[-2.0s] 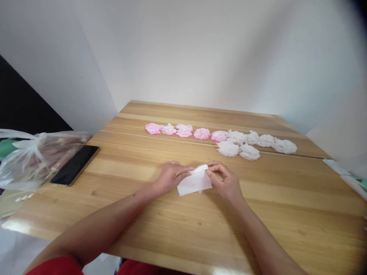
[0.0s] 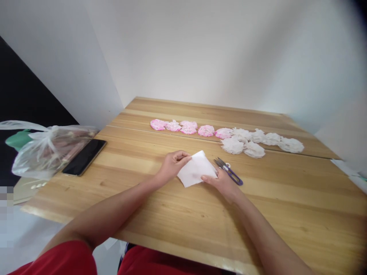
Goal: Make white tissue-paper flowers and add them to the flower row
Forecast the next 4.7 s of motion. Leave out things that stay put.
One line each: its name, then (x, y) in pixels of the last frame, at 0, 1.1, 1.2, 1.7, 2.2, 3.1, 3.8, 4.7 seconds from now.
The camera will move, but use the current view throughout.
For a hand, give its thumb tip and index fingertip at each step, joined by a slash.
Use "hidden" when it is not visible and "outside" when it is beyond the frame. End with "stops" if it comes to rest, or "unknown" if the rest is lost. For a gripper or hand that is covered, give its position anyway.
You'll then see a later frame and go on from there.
left hand: (192, 158)/(191, 160) (194, 166)/(196, 167) (194, 166)/(197, 167) (194, 166)/(196, 166) (193, 165)/(195, 166) (193, 164)/(195, 165) (192, 165)/(194, 166) (195, 168)/(198, 169)
right hand: (200, 176)/(198, 162) (200, 171)/(198, 169) (200, 170)/(198, 169) (200, 170)/(197, 167) (199, 171)/(196, 170) (200, 170)/(198, 168) (198, 172)/(198, 171) (198, 171)/(197, 171)

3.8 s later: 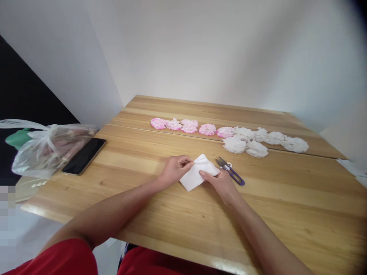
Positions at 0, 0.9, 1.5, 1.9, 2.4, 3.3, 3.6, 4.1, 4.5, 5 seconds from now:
left hand: (193, 164)/(195, 165) (196, 168)/(198, 169) (193, 165)/(196, 166) (194, 167)/(196, 167) (196, 168)/(198, 169) (197, 171)/(199, 170) (195, 170)/(197, 170) (194, 169)/(195, 169) (196, 167)/(199, 166) (199, 170)/(202, 170)
right hand: (199, 172)/(199, 170) (199, 171)/(197, 171) (198, 171)/(197, 172) (199, 171)/(197, 175) (199, 171)/(199, 175) (201, 170)/(202, 178) (200, 170)/(199, 177) (206, 167)/(206, 172) (201, 173)/(202, 157) (199, 171)/(196, 166)

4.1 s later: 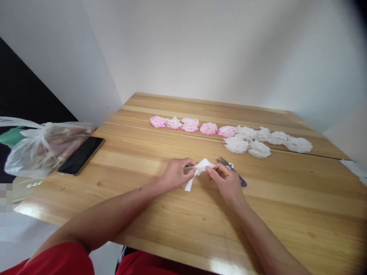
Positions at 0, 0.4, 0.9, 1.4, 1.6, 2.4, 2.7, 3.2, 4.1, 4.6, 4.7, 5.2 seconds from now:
white tissue paper sheet: (198, 168) (202, 168) (204, 171) (212, 171) (216, 168) (212, 168) (211, 165) (202, 169) (207, 170) (201, 172) (201, 171) (198, 170)
left hand: (194, 170)/(196, 170) (197, 168)/(200, 167) (200, 171)/(204, 171) (196, 163)/(196, 157) (195, 158)/(198, 163) (199, 172)/(199, 170) (181, 163)/(181, 171) (196, 186)/(187, 179) (173, 165)/(173, 169) (186, 174)/(187, 169) (184, 172)/(184, 167) (177, 165)/(172, 153)
right hand: (207, 168)/(207, 173) (202, 175)/(203, 157) (200, 172)/(197, 167) (216, 165)/(213, 164) (223, 162)/(220, 160) (214, 167)/(213, 166) (214, 162)/(212, 162) (201, 170)/(201, 167) (208, 168)/(206, 167) (202, 171)/(201, 169) (202, 171)/(200, 171) (200, 173)/(198, 173)

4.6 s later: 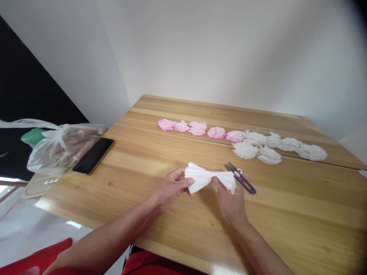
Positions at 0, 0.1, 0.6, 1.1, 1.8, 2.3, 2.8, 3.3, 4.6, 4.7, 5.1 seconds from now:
white tissue paper sheet: (210, 177) (210, 177) (208, 176) (203, 181) (203, 181) (207, 182) (211, 178) (211, 176) (203, 177) (205, 179) (202, 181)
left hand: (196, 179)/(196, 174) (194, 177)/(193, 171) (186, 170)/(181, 157) (201, 192)/(198, 170) (192, 181)/(194, 179) (195, 183)/(196, 182) (198, 180)/(199, 175) (184, 169)/(185, 175) (183, 171)/(181, 174) (180, 167)/(179, 170) (174, 160)/(175, 163)
right hand: (211, 177)/(210, 174) (211, 177)/(209, 176) (209, 178)/(207, 178) (203, 182)/(201, 178) (204, 181)/(202, 177) (199, 185)/(197, 179) (205, 178)/(204, 178) (210, 175)/(206, 173) (204, 178)/(201, 177) (204, 178)/(201, 179) (203, 180)/(200, 181)

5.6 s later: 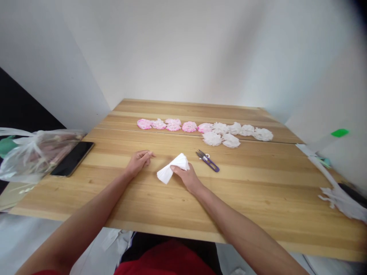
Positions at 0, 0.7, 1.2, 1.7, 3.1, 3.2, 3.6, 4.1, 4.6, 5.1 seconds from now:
white tissue paper sheet: (172, 167) (170, 164) (171, 164) (177, 159) (172, 160) (172, 159) (172, 159) (174, 155) (187, 138) (183, 125)
left hand: (152, 152)/(154, 158) (154, 152)/(155, 158) (154, 152)/(156, 158) (156, 153)/(159, 159) (168, 161)/(169, 160) (167, 160)/(168, 160) (166, 159)/(168, 158) (169, 155)/(170, 157) (180, 138)/(180, 141) (176, 128)/(176, 130)
right hand: (171, 166)/(172, 168) (169, 164)/(172, 166) (169, 164)/(171, 166) (177, 158)/(177, 153) (169, 163)/(170, 159) (169, 163)/(170, 159) (170, 161)/(171, 163) (173, 159)/(172, 160) (183, 143)/(183, 142) (179, 130)/(179, 129)

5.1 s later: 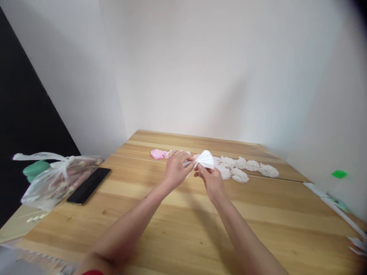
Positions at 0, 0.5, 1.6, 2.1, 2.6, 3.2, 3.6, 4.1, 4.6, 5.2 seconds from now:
white tissue paper sheet: (200, 160) (197, 159) (201, 160) (202, 161) (201, 162) (201, 163) (207, 163) (205, 167) (195, 174) (199, 166)
left hand: (194, 162)/(195, 164) (195, 161)/(194, 162) (186, 155)/(188, 151) (190, 156)/(191, 152) (191, 162)/(195, 163) (192, 163)/(195, 164) (187, 153)/(191, 155) (190, 160)/(179, 171) (187, 157)/(185, 166) (185, 151)/(188, 158)
right hand: (198, 164)/(196, 163) (194, 161)/(192, 160) (200, 159)/(199, 156) (200, 160)/(200, 156) (196, 162)/(196, 158) (195, 164)/(195, 157) (208, 160)/(202, 156) (205, 165)/(200, 164) (194, 176)/(193, 171) (197, 167)/(194, 163)

